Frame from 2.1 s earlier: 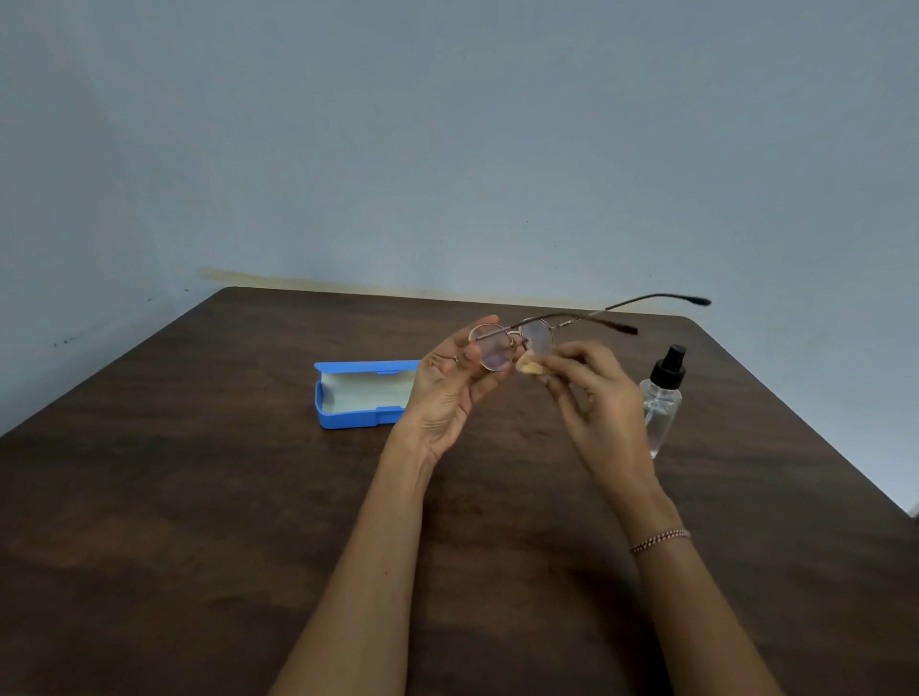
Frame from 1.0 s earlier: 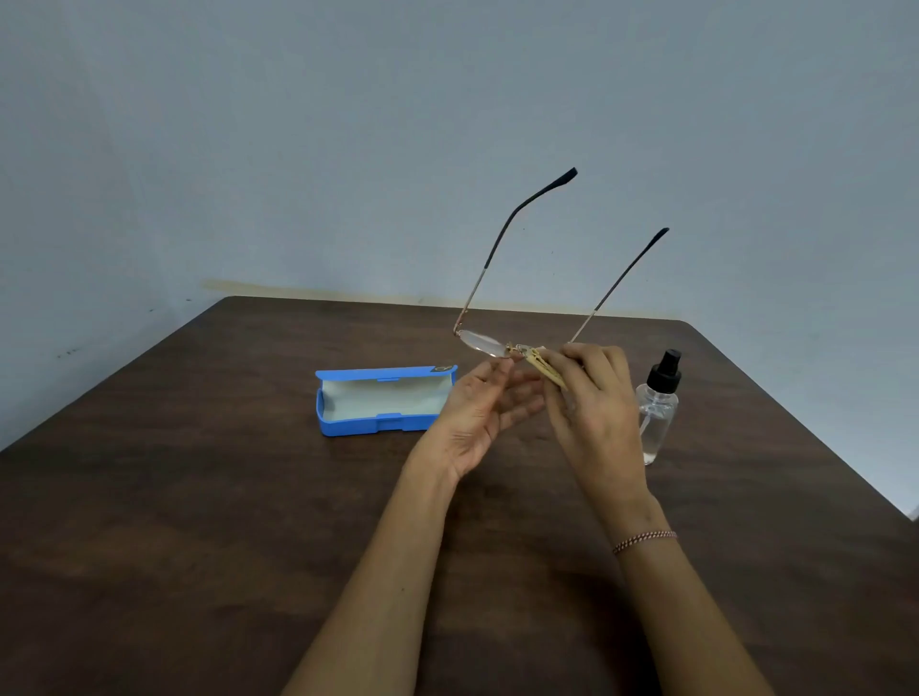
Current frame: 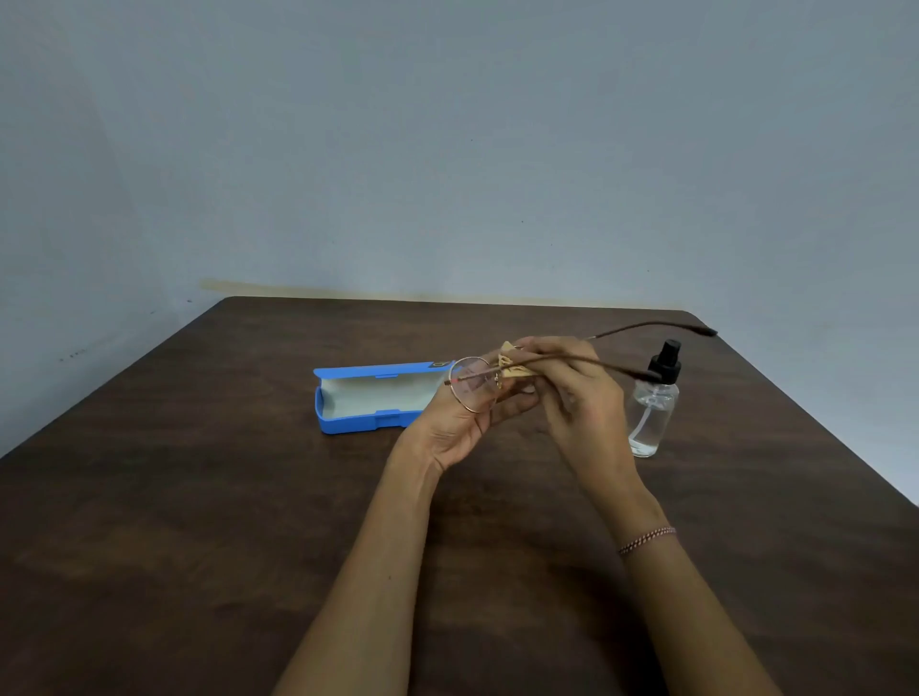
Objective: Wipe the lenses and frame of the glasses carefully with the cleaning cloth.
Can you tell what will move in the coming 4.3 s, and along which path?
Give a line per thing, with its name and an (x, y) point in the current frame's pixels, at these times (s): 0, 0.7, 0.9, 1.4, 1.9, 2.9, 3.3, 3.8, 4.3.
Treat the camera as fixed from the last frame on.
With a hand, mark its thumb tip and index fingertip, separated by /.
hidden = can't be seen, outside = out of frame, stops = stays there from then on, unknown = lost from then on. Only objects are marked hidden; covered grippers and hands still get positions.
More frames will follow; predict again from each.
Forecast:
round metal-frame glasses: (498, 370) (490, 365) (501, 366) (510, 375) (498, 369) (507, 372) (515, 379) (506, 383) (491, 364)
yellow cleaning cloth: (514, 360) (513, 360) (532, 354) (533, 355) (515, 359) (532, 355) (533, 351) (512, 364) (517, 362)
left hand: (523, 376)/(534, 356) (516, 369)/(523, 339) (531, 365)/(537, 343) (529, 383)/(538, 343) (521, 374)/(527, 336) (530, 383)/(538, 352) (541, 388)/(544, 358) (533, 385)/(538, 350) (520, 368)/(519, 325)
right hand: (543, 378)/(512, 345) (531, 377)/(513, 345) (546, 371)/(534, 337) (547, 369)/(531, 341) (539, 381)/(516, 345) (547, 368)/(534, 343) (562, 373)/(536, 338) (550, 376)/(510, 351) (536, 375)/(522, 353)

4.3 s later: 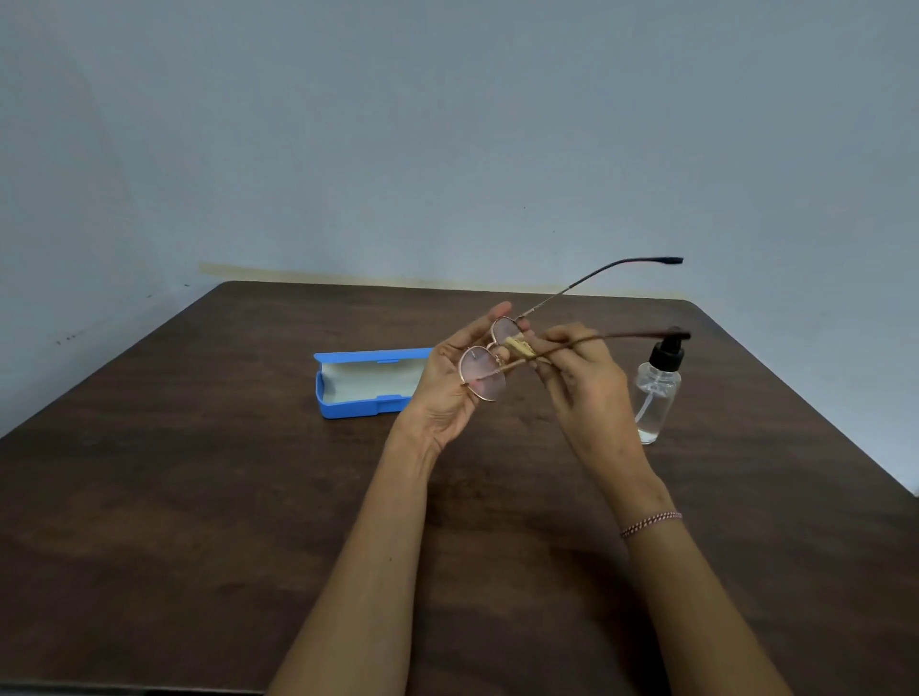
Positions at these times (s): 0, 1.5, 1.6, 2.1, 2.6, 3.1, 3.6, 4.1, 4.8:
round metal-frame glasses: (494, 349) (513, 366) (517, 366) (513, 361) (507, 355) (489, 345) (481, 334) (527, 321) (537, 363)
yellow cleaning cloth: (520, 347) (526, 349) (536, 342) (531, 339) (536, 343) (530, 351) (533, 352) (583, 336) (586, 348)
left hand: (524, 353)/(523, 310) (540, 374)/(547, 336) (536, 374)/(545, 335) (533, 370)/(539, 327) (527, 368)/(532, 324) (507, 339)/(512, 311) (513, 331)/(517, 309) (516, 332)/(531, 320) (475, 339)/(520, 315)
right hand: (539, 361)/(525, 338) (555, 357)/(528, 341) (566, 362)/(538, 332) (551, 360)/(538, 325) (550, 358)/(538, 331) (547, 363)/(535, 338) (528, 366)/(532, 328) (568, 336)/(563, 323) (580, 342)/(552, 334)

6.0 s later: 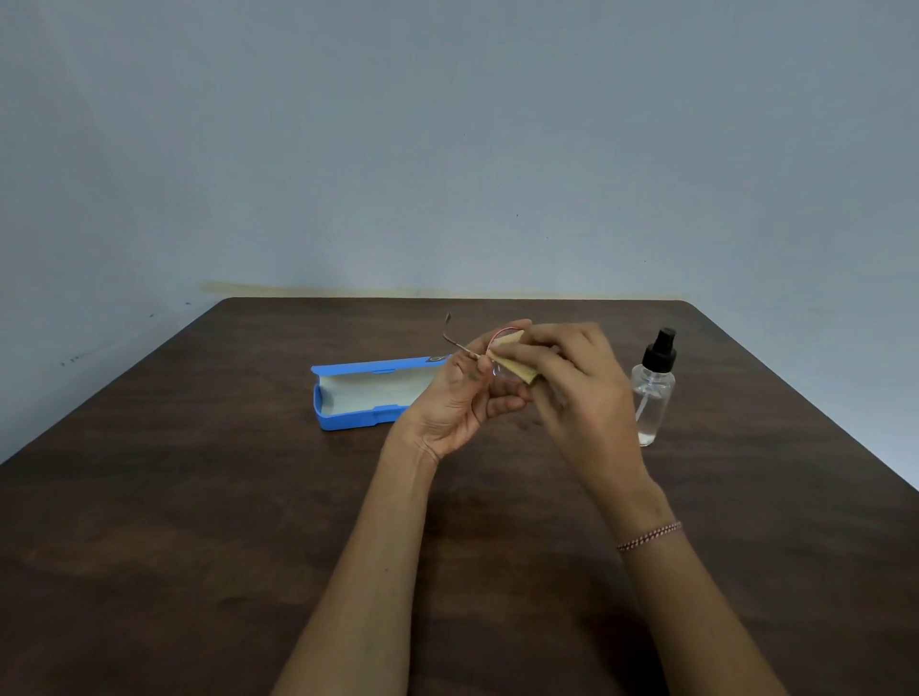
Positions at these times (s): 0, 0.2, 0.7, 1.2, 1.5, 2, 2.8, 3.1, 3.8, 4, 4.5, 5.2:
round metal-frame glasses: (500, 346) (501, 341) (510, 336) (514, 338) (523, 339) (519, 339) (518, 321) (504, 314) (493, 312) (506, 328) (481, 325) (495, 328)
yellow cleaning cloth: (515, 357) (517, 354) (538, 360) (542, 358) (547, 355) (544, 353) (540, 341) (521, 336) (489, 324) (517, 314) (491, 321) (506, 316)
left hand: (501, 357)/(537, 327) (492, 349)/(529, 320) (482, 335)/(530, 318) (490, 341)/(527, 313) (504, 346)/(531, 314) (502, 352)/(542, 323) (511, 336)/(540, 305) (499, 328)/(529, 302) (491, 320)/(521, 291) (494, 325)/(526, 295) (504, 335)/(529, 315) (509, 327)/(529, 293)
right hand: (532, 366)/(503, 337) (527, 372)/(501, 344) (544, 375)/(534, 342) (553, 368)/(540, 339) (559, 366)/(543, 339) (560, 359)/(539, 332) (548, 358)/(535, 321) (506, 336)/(519, 311) (513, 351)/(496, 308) (545, 334)/(527, 295) (519, 341)/(496, 304) (526, 331)/(514, 297)

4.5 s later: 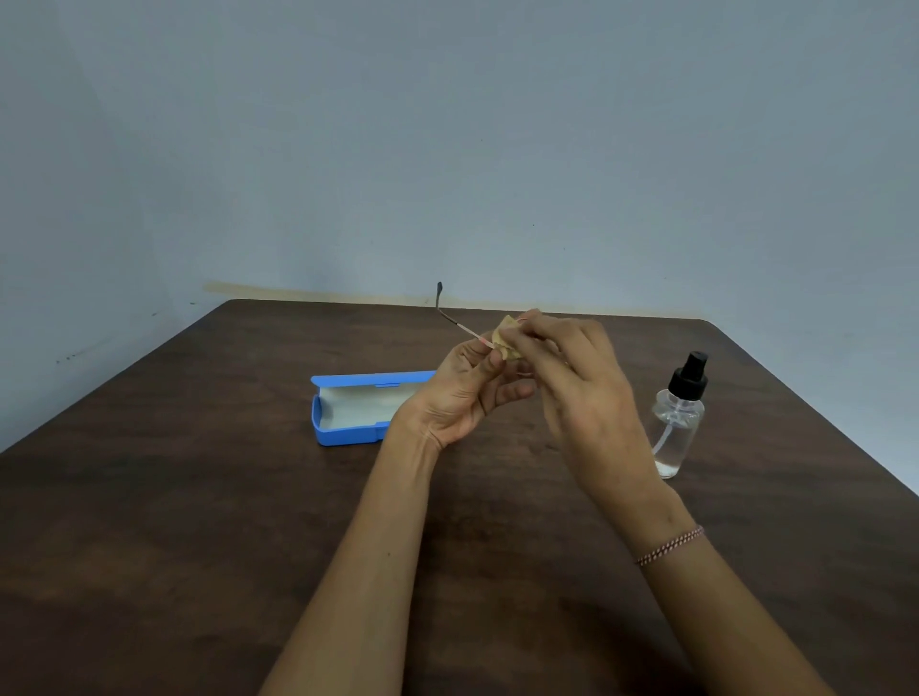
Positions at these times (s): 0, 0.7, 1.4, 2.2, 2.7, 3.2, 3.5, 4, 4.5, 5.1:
round metal-frame glasses: (495, 342) (510, 345) (522, 331) (536, 360) (509, 340) (519, 315) (524, 314) (520, 327) (520, 342) (529, 316)
yellow cleaning cloth: (507, 337) (523, 332) (525, 338) (538, 330) (526, 331) (526, 332) (527, 330) (515, 332) (530, 323) (529, 329)
left hand: (521, 354)/(547, 332) (527, 346)/(549, 308) (516, 343)/(534, 304) (540, 367)/(559, 347) (530, 351)/(545, 309) (499, 325)/(511, 284) (496, 320)/(503, 286) (531, 343)/(547, 306) (534, 348)/(554, 315) (501, 323)/(518, 285)
right hand: (537, 361)/(513, 319) (544, 350)/(533, 312) (544, 350)/(535, 317) (576, 347)/(546, 311) (551, 353)/(538, 312) (551, 350)/(536, 312) (557, 349)/(538, 312) (546, 352)/(530, 311) (563, 343)/(542, 304) (552, 347)/(538, 311)

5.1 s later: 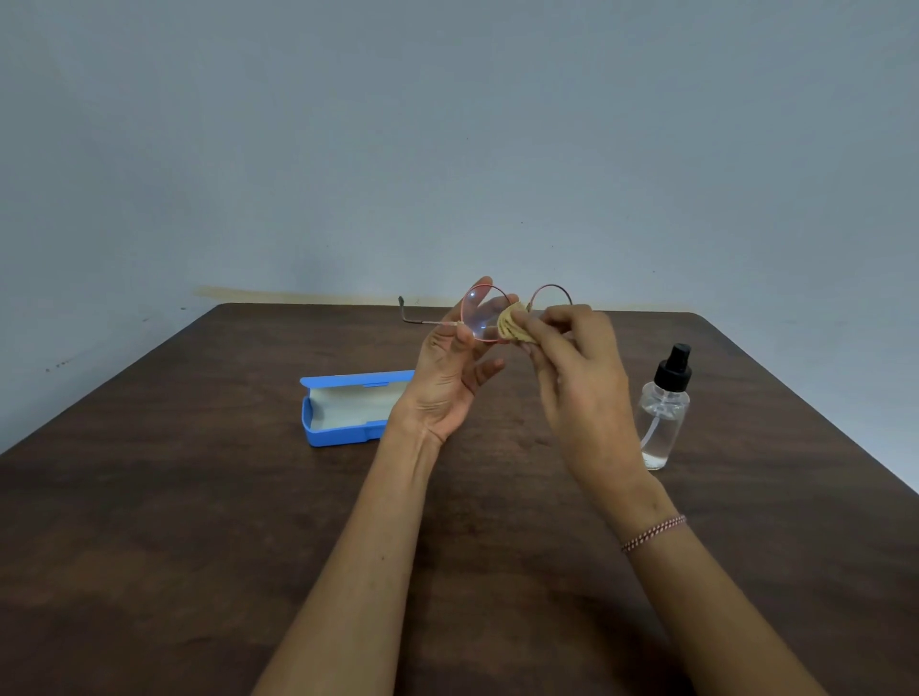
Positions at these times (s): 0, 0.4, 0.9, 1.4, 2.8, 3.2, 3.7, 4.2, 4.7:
round metal-frame glasses: (511, 311) (511, 312) (522, 320) (522, 331) (476, 314) (480, 320) (465, 329) (466, 340) (481, 342)
yellow cleaning cloth: (513, 324) (515, 324) (555, 299) (560, 328) (514, 324) (512, 328) (491, 345) (486, 343) (521, 325)
left hand: (482, 319)/(501, 281) (476, 312)/(496, 280) (473, 321)/(502, 285) (480, 319)/(513, 293) (502, 337)/(525, 311) (507, 330)/(524, 296) (487, 340)/(509, 307) (493, 354)/(516, 316) (501, 363)/(527, 329)
right hand: (536, 342)/(521, 306) (541, 342)/(526, 307) (558, 327)/(564, 279) (541, 356)/(561, 289) (522, 339)/(515, 293) (529, 342)/(523, 305) (507, 361)/(501, 326) (508, 358)/(497, 326) (543, 341)/(536, 304)

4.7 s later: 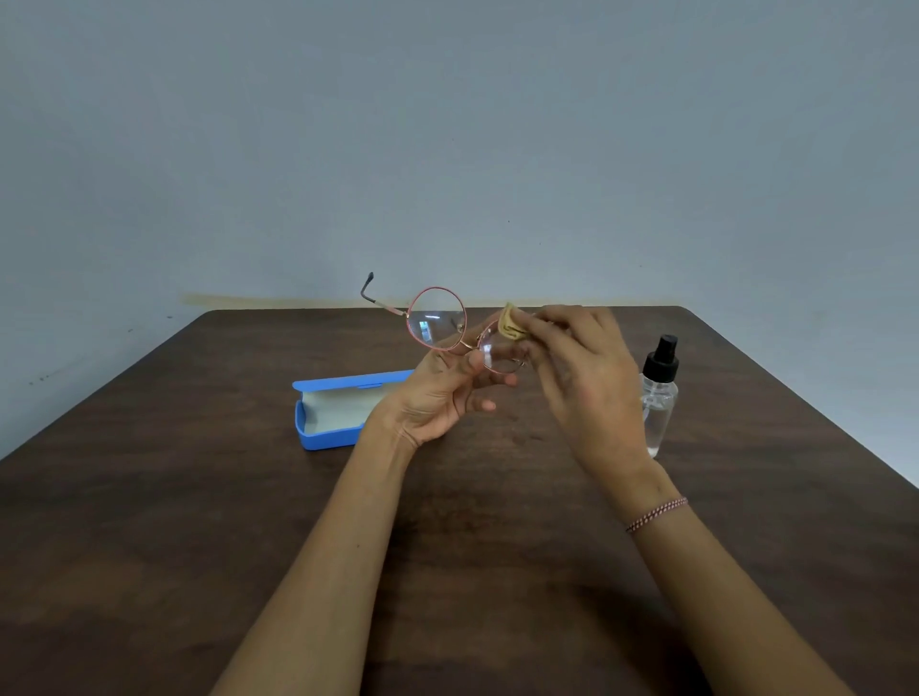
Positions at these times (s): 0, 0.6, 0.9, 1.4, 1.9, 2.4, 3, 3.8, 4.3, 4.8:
round metal-frame glasses: (472, 339) (453, 322) (456, 320) (456, 321) (479, 334) (467, 330) (484, 330) (489, 326) (489, 325) (482, 329)
yellow cleaning cloth: (511, 321) (482, 339) (495, 332) (488, 338) (518, 324) (494, 336) (522, 330) (536, 325) (522, 331) (509, 329)
left hand: (493, 359)/(517, 326) (480, 333)/(497, 294) (486, 331)/(502, 294) (487, 336)/(503, 299) (506, 352)/(523, 314) (497, 345)/(512, 308) (511, 347)/(527, 323) (515, 347)/(524, 319) (519, 344)/(533, 328) (511, 346)/(518, 331)
right hand: (533, 337)/(524, 301) (497, 358)/(488, 327) (509, 347)/(504, 315) (502, 354)/(498, 323) (530, 339)/(524, 306) (529, 348)/(505, 306) (532, 330)/(537, 289) (547, 327)/(547, 293) (532, 331)/(556, 297) (514, 345)/(513, 310)

